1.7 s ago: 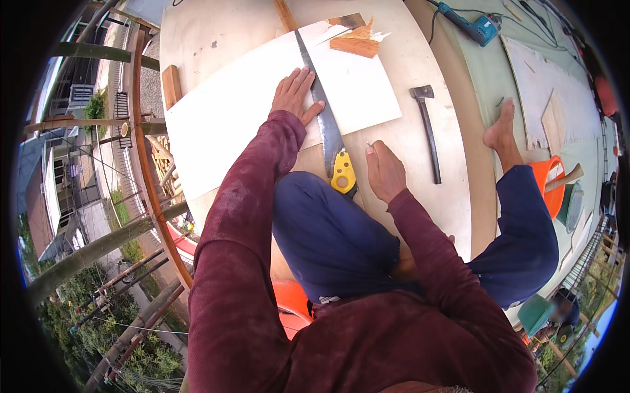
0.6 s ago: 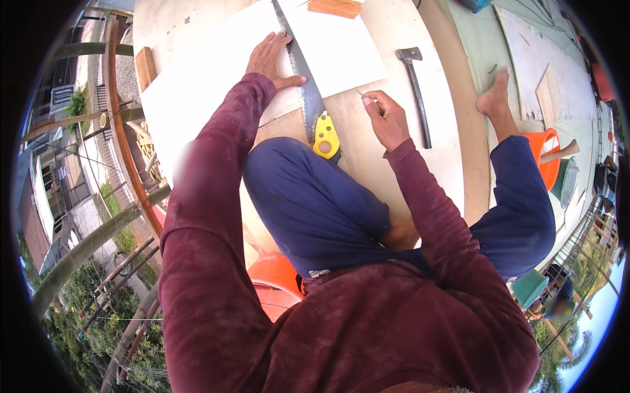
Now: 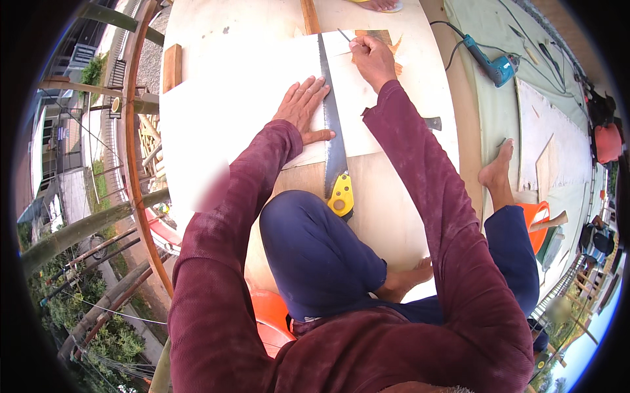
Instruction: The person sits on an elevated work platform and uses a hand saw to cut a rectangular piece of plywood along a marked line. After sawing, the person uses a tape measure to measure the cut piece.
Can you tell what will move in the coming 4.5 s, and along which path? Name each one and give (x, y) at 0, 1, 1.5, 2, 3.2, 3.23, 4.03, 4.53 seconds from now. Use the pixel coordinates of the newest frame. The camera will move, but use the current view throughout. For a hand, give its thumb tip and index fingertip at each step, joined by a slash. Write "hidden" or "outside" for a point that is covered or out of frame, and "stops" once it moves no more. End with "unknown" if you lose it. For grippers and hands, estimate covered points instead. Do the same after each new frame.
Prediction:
hand saw with yellow and black handle: (335, 138) (336, 137) (336, 139) (336, 141) (337, 144) (337, 143) (326, 192) (335, 145)
small metal nail: (345, 36) (327, 40) (336, 89) (355, 194) (363, 226) (369, 236) hidden hidden
left hand: (333, 134)/(327, 86) (333, 132)/(329, 84) (332, 128)/(329, 82) (330, 126)/(327, 81) (332, 129)/(329, 84) (331, 126)/(329, 81) (177, 291)/(173, 267) (191, 272)/(190, 260)
right hand: (354, 44)/(353, 47) (331, 42)/(332, 46) (344, 94)/(345, 99) (365, 194)/(366, 196) (371, 218)/(373, 222) (376, 219)/(376, 222) (320, 239)/(321, 230) (336, 200)/(353, 178)

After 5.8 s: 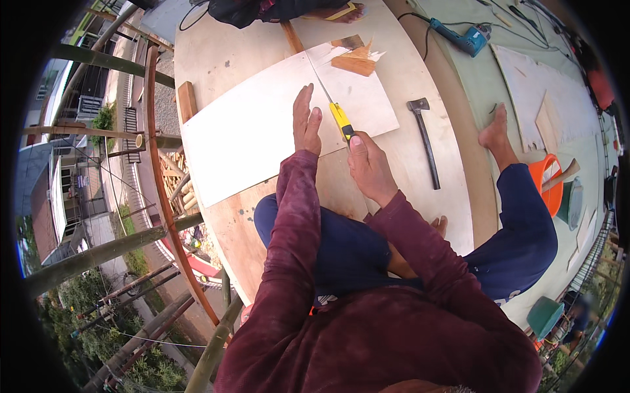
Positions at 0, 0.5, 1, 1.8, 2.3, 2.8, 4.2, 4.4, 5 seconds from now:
hand saw with yellow and black handle: (332, 102) (322, 90) (322, 85) (320, 87) (320, 82) (326, 99) (320, 86) (319, 87) (323, 102)
left hand: (317, 108)/(314, 86) (353, 120)/(352, 124) (353, 105)/(350, 116) (345, 98)/(344, 120) (349, 92)/(345, 117) (346, 104)/(348, 128) (344, 97)/(339, 122) (336, 96)/(333, 122) (339, 106)/(334, 132)
right hand: (354, 137)/(345, 145) (352, 130)/(345, 135) (353, 122)/(343, 129) (348, 128)/(342, 139) (350, 121)/(342, 132) (350, 134)/(345, 142) (340, 128)/(337, 131) (335, 129)/(334, 132) (338, 138)/(334, 140)

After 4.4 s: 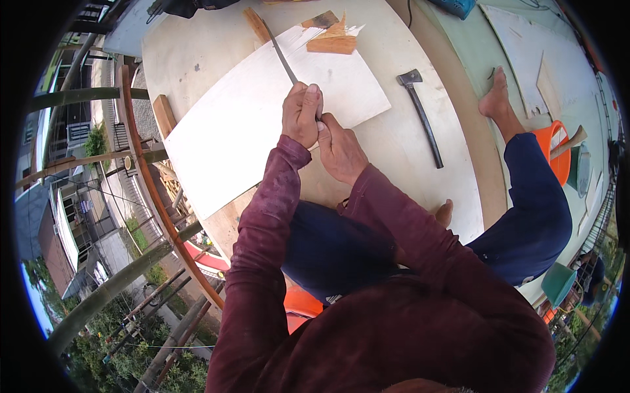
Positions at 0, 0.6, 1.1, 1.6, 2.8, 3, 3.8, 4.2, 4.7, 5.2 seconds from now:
hand saw with yellow and black handle: (293, 80) (302, 96) (297, 84) (289, 58) (292, 70) (296, 82) (298, 75) (297, 76) (290, 64) (295, 81)
left hand: (314, 87)/(317, 115) (319, 98)/(320, 126) (322, 90)/(321, 117) (318, 61)/(314, 90) (317, 71)/(317, 101) (322, 83)/(322, 112) (324, 81)/(323, 109) (326, 81)/(324, 109) (315, 63)/(314, 92) (321, 81)/(318, 111)
right hand: (319, 125)/(319, 126) (325, 133)/(321, 134) (325, 128)/(324, 130) (318, 107)/(318, 110) (320, 110)/(318, 114) (326, 124)/(320, 124) (324, 120)/(322, 122) (327, 119)/(324, 122) (318, 103)/(317, 105) (322, 121)/(320, 122)

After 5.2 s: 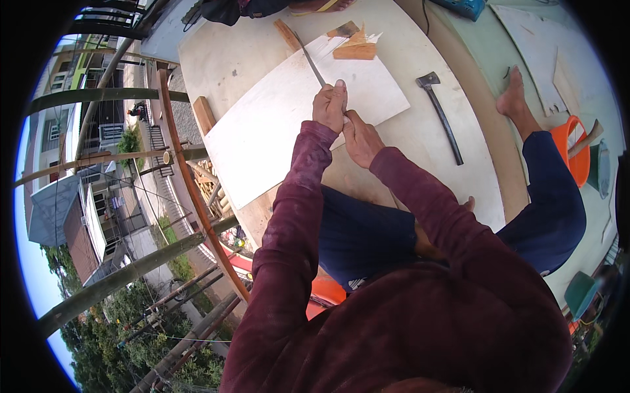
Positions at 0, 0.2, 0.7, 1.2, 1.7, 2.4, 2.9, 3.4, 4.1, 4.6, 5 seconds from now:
hand saw with yellow and black handle: (322, 83) (339, 86) (317, 69) (326, 83) (336, 105) (328, 88) (340, 108) (329, 91) (345, 113) (335, 97) (338, 102)
left hand: (344, 82)/(344, 110) (370, 90)/(365, 115) (340, 69)/(341, 95) (348, 85)/(347, 110) (355, 97)/(356, 124) (348, 83)/(348, 114) (360, 100)/(358, 126) (353, 92)/(354, 119) (369, 109)/(365, 134) (361, 94)/(357, 122) (361, 100)/(360, 126)
right hand: (347, 118)/(346, 120) (367, 128)/(363, 129) (344, 106)/(344, 107) (351, 123)/(347, 124) (360, 135)/(354, 136) (352, 124)/(350, 128) (364, 142)/(358, 143) (356, 134)/(353, 134) (368, 148)/(362, 144) (363, 134)/(358, 134) (363, 139)/(359, 136)

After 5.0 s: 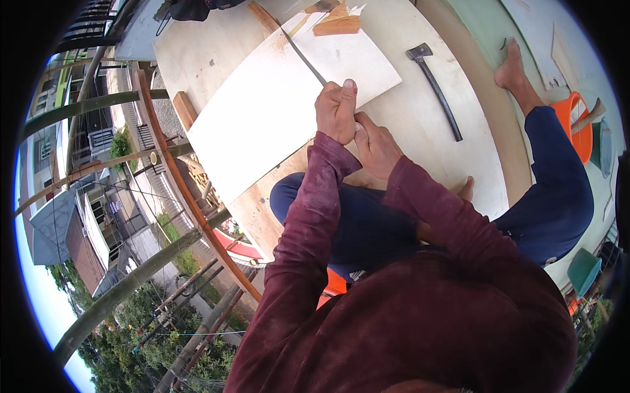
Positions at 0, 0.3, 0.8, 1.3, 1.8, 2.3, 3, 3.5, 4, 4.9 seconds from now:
hand saw with yellow and black handle: (323, 82) (328, 85) (328, 88) (307, 57) (304, 49) (308, 51) (312, 59) (304, 50) (320, 73) (332, 100)
left hand: (348, 76)/(349, 105) (351, 78)/(350, 106) (351, 81)/(351, 107) (338, 57)/(338, 85) (329, 42)/(331, 71) (336, 48)/(335, 78) (339, 58)/(339, 86) (335, 41)/(332, 73) (353, 71)/(347, 101) (346, 75)/(349, 102)
right hand: (353, 119)/(349, 116) (355, 122)/(350, 121) (356, 123)/(349, 120) (342, 98)/(340, 98) (336, 84)/(335, 85) (343, 91)/(338, 92) (344, 99)/(342, 100) (338, 81)/(334, 84) (353, 113)/(348, 117) (363, 130)/(355, 126)

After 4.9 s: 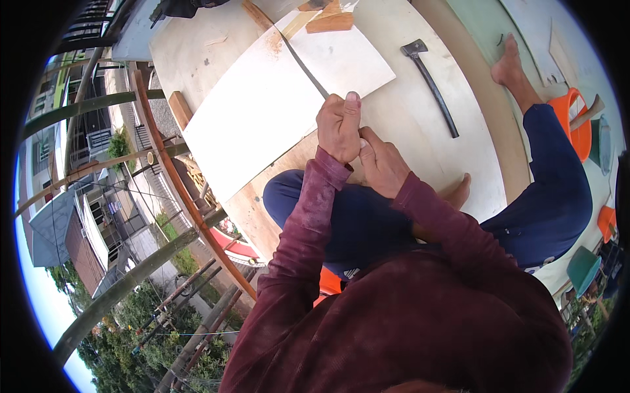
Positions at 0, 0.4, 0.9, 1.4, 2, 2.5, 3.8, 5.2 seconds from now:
hand saw with yellow and black handle: (324, 93) (327, 90) (317, 77) (306, 50) (312, 68) (327, 94) (335, 105) (319, 73)
left hand: (338, 67)/(341, 95) (345, 65)/(348, 94) (345, 70)/(346, 99) (333, 43)/(332, 72) (345, 61)/(340, 90) (360, 88)/(355, 115) (371, 94)/(362, 125) (333, 66)/(347, 98)
right hand: (354, 123)/(347, 119) (357, 125)/(351, 120) (354, 116)/(349, 115) (338, 83)/(335, 85) (346, 105)/(340, 104) (360, 131)/(355, 131) (373, 152)/(363, 146) (355, 111)/(352, 113)

